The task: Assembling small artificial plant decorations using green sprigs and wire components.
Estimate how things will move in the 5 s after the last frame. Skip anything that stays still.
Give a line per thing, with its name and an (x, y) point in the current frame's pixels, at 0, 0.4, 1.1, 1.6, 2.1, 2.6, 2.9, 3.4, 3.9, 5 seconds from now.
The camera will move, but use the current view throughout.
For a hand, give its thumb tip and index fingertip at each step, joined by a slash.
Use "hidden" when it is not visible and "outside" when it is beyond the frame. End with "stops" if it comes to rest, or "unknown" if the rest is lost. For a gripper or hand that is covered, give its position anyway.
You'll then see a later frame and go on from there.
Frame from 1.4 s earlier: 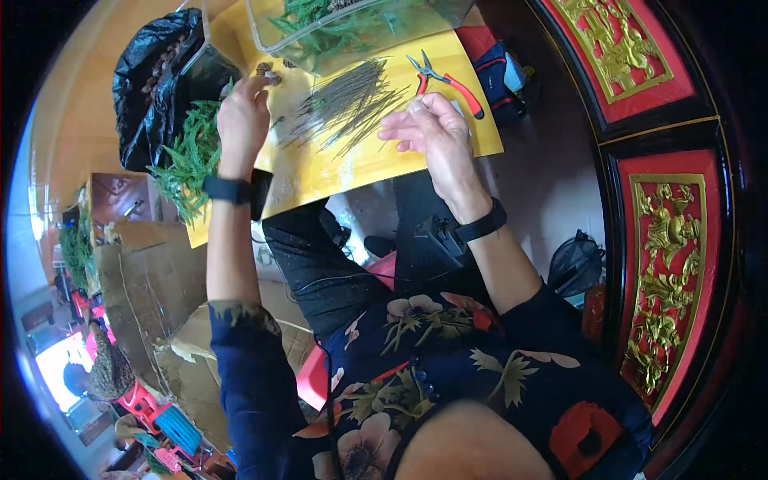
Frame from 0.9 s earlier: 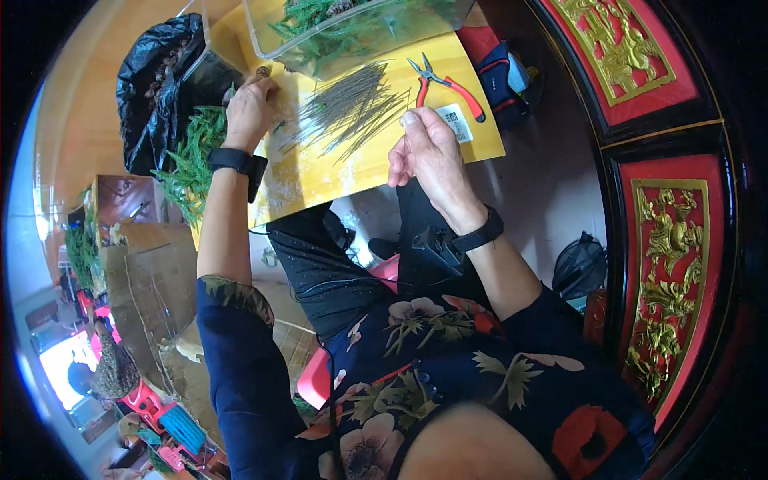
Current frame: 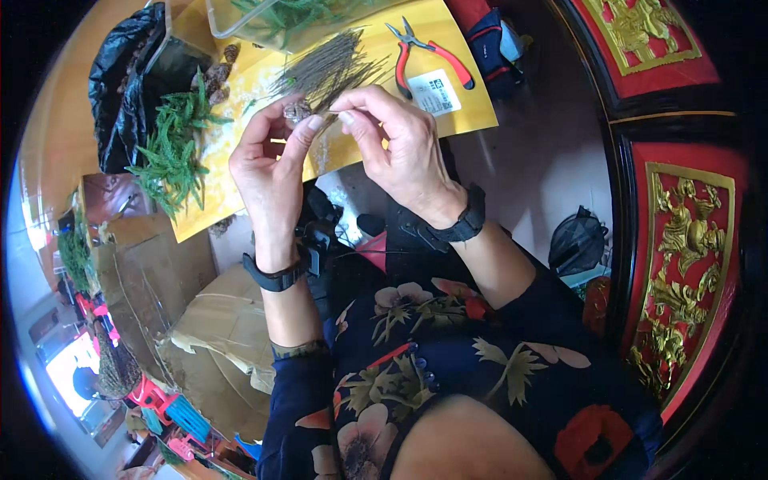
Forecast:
small brown pine cone: (296, 113) (294, 123) (306, 128) (302, 140) (296, 146) (288, 154) (291, 150) (300, 171) (305, 178) (306, 184)
thin wire piece: (328, 114) (323, 123) (321, 130) (310, 139) (288, 145) (277, 151) (283, 146) (291, 160) (296, 162) (293, 168)
left hand: (316, 121)/(299, 100) (316, 130)/(292, 115) (302, 136)/(294, 119) (276, 140)/(291, 120) (270, 149)/(286, 127) (259, 157)/(281, 136) (259, 151)/(280, 132) (267, 165)/(294, 151) (276, 167)/(302, 161) (278, 171)/(302, 159)
right hand: (352, 114)/(345, 107) (348, 122)/(339, 113) (338, 133)/(335, 121) (334, 137)/(330, 128) (325, 145)/(329, 139) (327, 142)/(328, 136) (330, 143)/(328, 138) (333, 143)/(330, 139) (336, 148)/(336, 145) (333, 152)/(334, 147)

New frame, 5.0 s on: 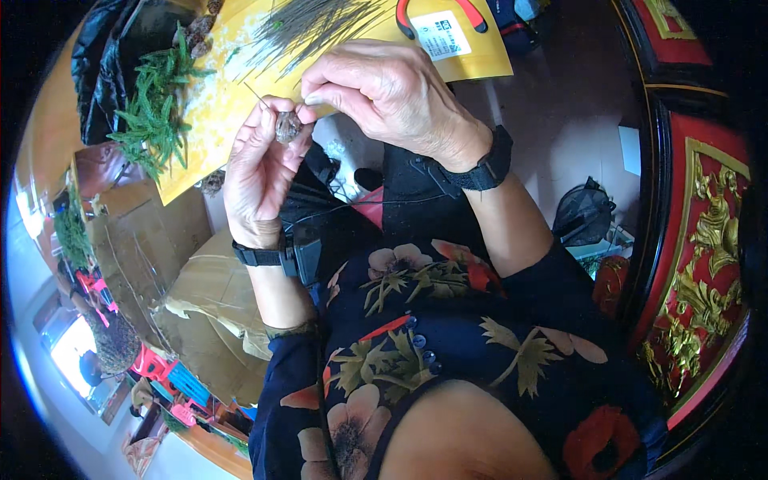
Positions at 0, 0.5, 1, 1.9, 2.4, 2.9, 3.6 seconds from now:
small brown pine cone: (288, 126) (293, 118) (314, 120) (311, 110) (309, 109) (288, 131) (277, 124)
thin wire piece: (274, 109) (293, 98) (317, 100) (316, 87) (315, 88) (296, 102) (291, 95)
left hand: (257, 114)/(285, 100) (273, 112)/(278, 86) (310, 104)/(325, 101) (303, 94)/(320, 101) (303, 93)/(316, 100) (283, 116)/(311, 125) (291, 120)/(282, 106)
right hand: (319, 89)/(320, 83) (322, 85)/(315, 77) (312, 86)/(309, 93) (321, 71)/(318, 73) (322, 77)/(323, 73) (316, 96)/(296, 99) (326, 100)/(316, 88)

